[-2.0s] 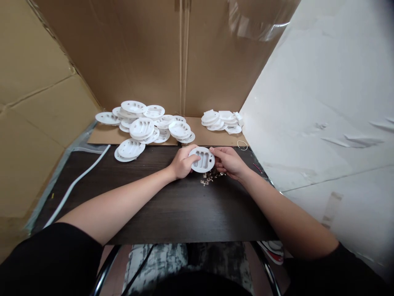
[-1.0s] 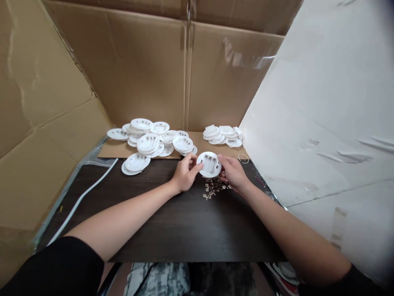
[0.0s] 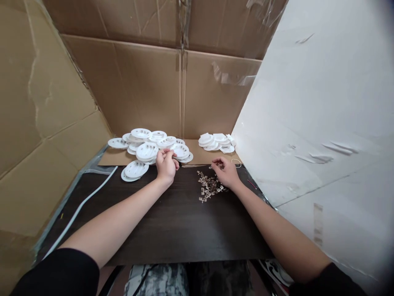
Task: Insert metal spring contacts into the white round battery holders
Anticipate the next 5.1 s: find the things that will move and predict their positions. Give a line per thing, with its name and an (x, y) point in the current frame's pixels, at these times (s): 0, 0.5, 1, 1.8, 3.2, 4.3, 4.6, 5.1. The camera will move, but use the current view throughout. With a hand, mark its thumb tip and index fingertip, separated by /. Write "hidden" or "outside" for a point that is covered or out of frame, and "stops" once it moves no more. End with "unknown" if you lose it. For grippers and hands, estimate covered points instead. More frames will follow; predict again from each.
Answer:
white round battery holder: (228, 149) (228, 149) (227, 152) (199, 166) (197, 166) (201, 176) stops
small metal spring contact: hidden hidden hidden hidden (211, 163) (203, 170) stops
left hand: (174, 150)/(169, 151) (199, 173)/(196, 171) (201, 176)/(198, 174) (199, 165)/(196, 170) (198, 169)/(196, 169) (203, 174)/(203, 172) stops
right hand: (213, 164)/(213, 164) (222, 159)/(224, 155) (225, 160)/(226, 154) (211, 171)/(204, 170) (213, 163)/(212, 162) (205, 170)/(206, 169) stops

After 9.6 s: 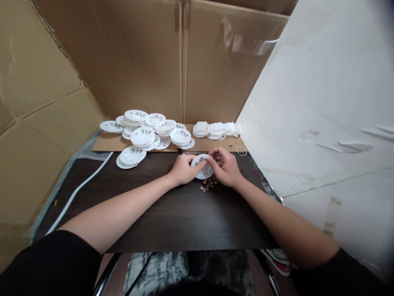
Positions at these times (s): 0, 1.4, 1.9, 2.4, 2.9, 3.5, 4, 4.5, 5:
left hand: (207, 162)/(203, 167) (205, 167)/(196, 170) (203, 164)/(198, 170) (204, 165)/(199, 170) (205, 166)/(202, 170) (207, 164)/(202, 170) (208, 166)/(201, 167) (203, 161)/(200, 156) (197, 159)/(195, 157)
right hand: (207, 158)/(210, 158) (204, 164)/(204, 162) (203, 161)/(203, 163) (201, 162)/(202, 163) (202, 161)/(202, 162) (203, 158)/(202, 161) (205, 158)/(203, 161) (218, 156)/(215, 156) (217, 165)/(213, 165)

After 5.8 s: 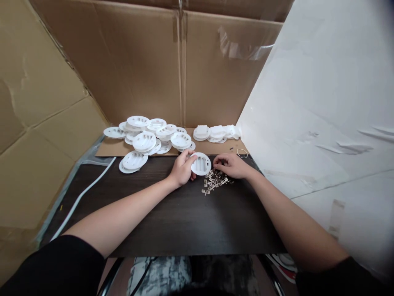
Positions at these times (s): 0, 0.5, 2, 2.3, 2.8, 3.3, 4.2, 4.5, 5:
small metal spring contact: hidden hidden hidden hidden hidden (219, 167) (216, 164) (213, 160) (209, 162)
left hand: (200, 154)/(196, 157) (199, 156)/(196, 155) (201, 161)/(201, 157) stops
right hand: (215, 166)/(215, 168) (218, 172)/(218, 171) (231, 173)/(222, 173) (232, 174)/(221, 172) (224, 174)/(220, 167) (220, 170)/(220, 168) (216, 165)/(217, 166) (214, 160)/(215, 162) (210, 163)/(208, 163)

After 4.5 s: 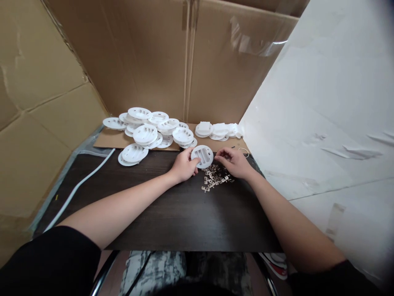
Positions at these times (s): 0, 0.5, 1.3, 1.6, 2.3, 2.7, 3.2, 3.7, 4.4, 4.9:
small metal spring contact: (214, 158) (210, 159) (211, 158) (210, 156) (209, 161) stops
right hand: (215, 158)/(216, 159) (212, 160)/(209, 160) (213, 160)/(210, 158) (213, 157)/(209, 157) (210, 162)/(210, 163) (209, 165)/(206, 167) stops

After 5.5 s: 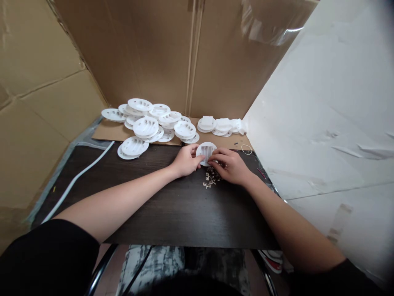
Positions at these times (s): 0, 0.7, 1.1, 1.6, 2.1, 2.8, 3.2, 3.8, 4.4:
white round battery holder: (207, 154) (206, 152) (206, 155) (201, 157) (198, 153) (199, 154) (201, 157) stops
left hand: (206, 157)/(206, 151) (206, 156)/(205, 151) (210, 159)/(206, 152) (209, 160)/(207, 157) (207, 154)/(203, 153) (207, 156)/(204, 154) (210, 159)/(203, 157) (210, 159)/(197, 162) (210, 159)/(201, 160)
right hand: (212, 162)/(208, 163) (213, 160)/(217, 149) (212, 158)/(211, 158) (212, 158)/(205, 154) (208, 161)/(204, 160) (207, 163)/(206, 164) (206, 164)/(205, 163) (207, 162)/(213, 164) (208, 162)/(216, 164)

